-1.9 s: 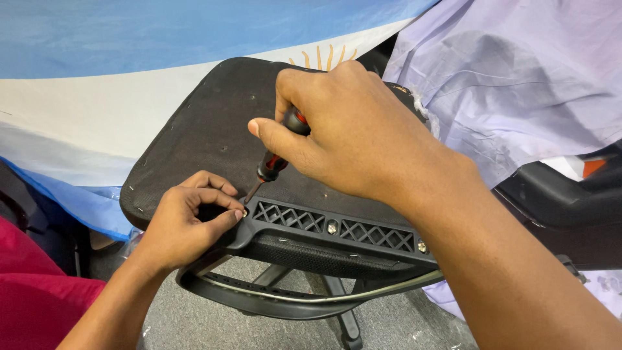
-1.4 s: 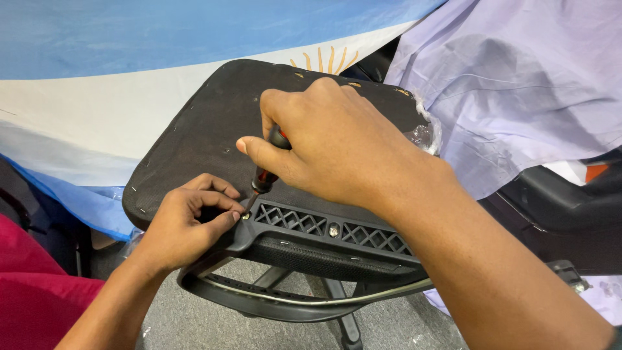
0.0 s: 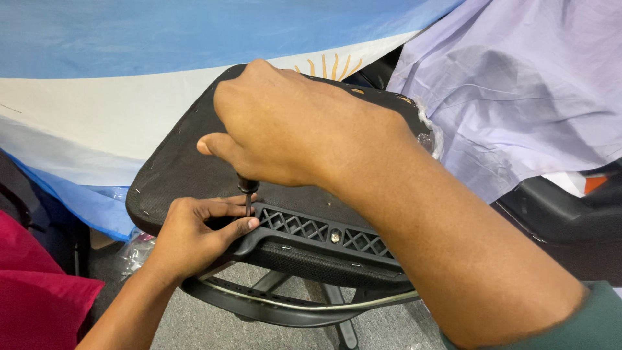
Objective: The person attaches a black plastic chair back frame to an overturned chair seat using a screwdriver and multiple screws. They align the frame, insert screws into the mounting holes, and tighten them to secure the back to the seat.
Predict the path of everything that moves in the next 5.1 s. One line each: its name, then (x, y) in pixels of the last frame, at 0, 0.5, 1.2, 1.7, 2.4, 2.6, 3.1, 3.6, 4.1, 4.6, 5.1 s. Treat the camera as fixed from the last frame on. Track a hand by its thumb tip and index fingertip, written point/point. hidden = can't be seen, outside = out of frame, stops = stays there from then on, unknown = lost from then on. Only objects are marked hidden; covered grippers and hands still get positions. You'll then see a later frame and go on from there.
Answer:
black and red screwdriver: (248, 183) (245, 187) (251, 188) (247, 184) (249, 201) (249, 193) (259, 186) (245, 153) (265, 184) (264, 186) (260, 182)
right hand: (228, 153)/(264, 136) (226, 155)/(255, 143) (232, 147)/(267, 134) (215, 155)/(250, 129) (228, 148)/(250, 127) (231, 153)/(257, 128) (246, 153)/(258, 130) (250, 163)/(272, 151) (252, 154)/(279, 140) (258, 155)/(282, 143) (246, 149)/(262, 132)

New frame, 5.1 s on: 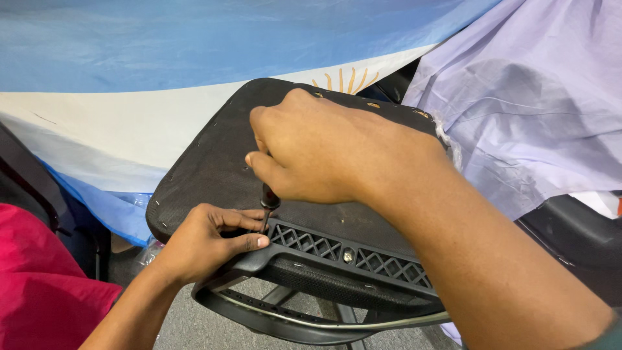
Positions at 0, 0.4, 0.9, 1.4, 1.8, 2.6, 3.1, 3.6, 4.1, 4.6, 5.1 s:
black and red screwdriver: (270, 196) (267, 203) (261, 206) (260, 224) (258, 206) (261, 217) (262, 217) (264, 200) (260, 196) (265, 197) (267, 197)
right hand: (257, 165)/(273, 148) (246, 172)/(275, 155) (238, 175)/(270, 157) (257, 176)/(275, 153) (238, 172)/(266, 145) (258, 175)/(269, 147) (242, 171)/(272, 157) (254, 177)/(282, 163) (251, 181)/(273, 167) (259, 173)/(296, 170) (270, 174)/(280, 155)

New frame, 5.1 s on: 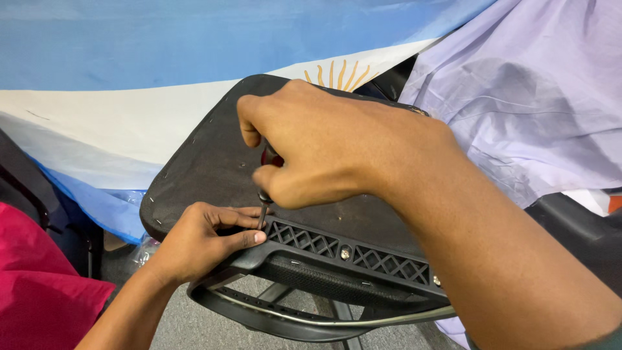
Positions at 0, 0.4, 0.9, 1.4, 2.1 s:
black and red screwdriver: (265, 193) (262, 197) (262, 198) (269, 190) (256, 171)
right hand: (269, 170)/(279, 151) (253, 171)/(277, 154) (244, 167)/(261, 151) (253, 169)/(286, 155) (240, 184)/(272, 162)

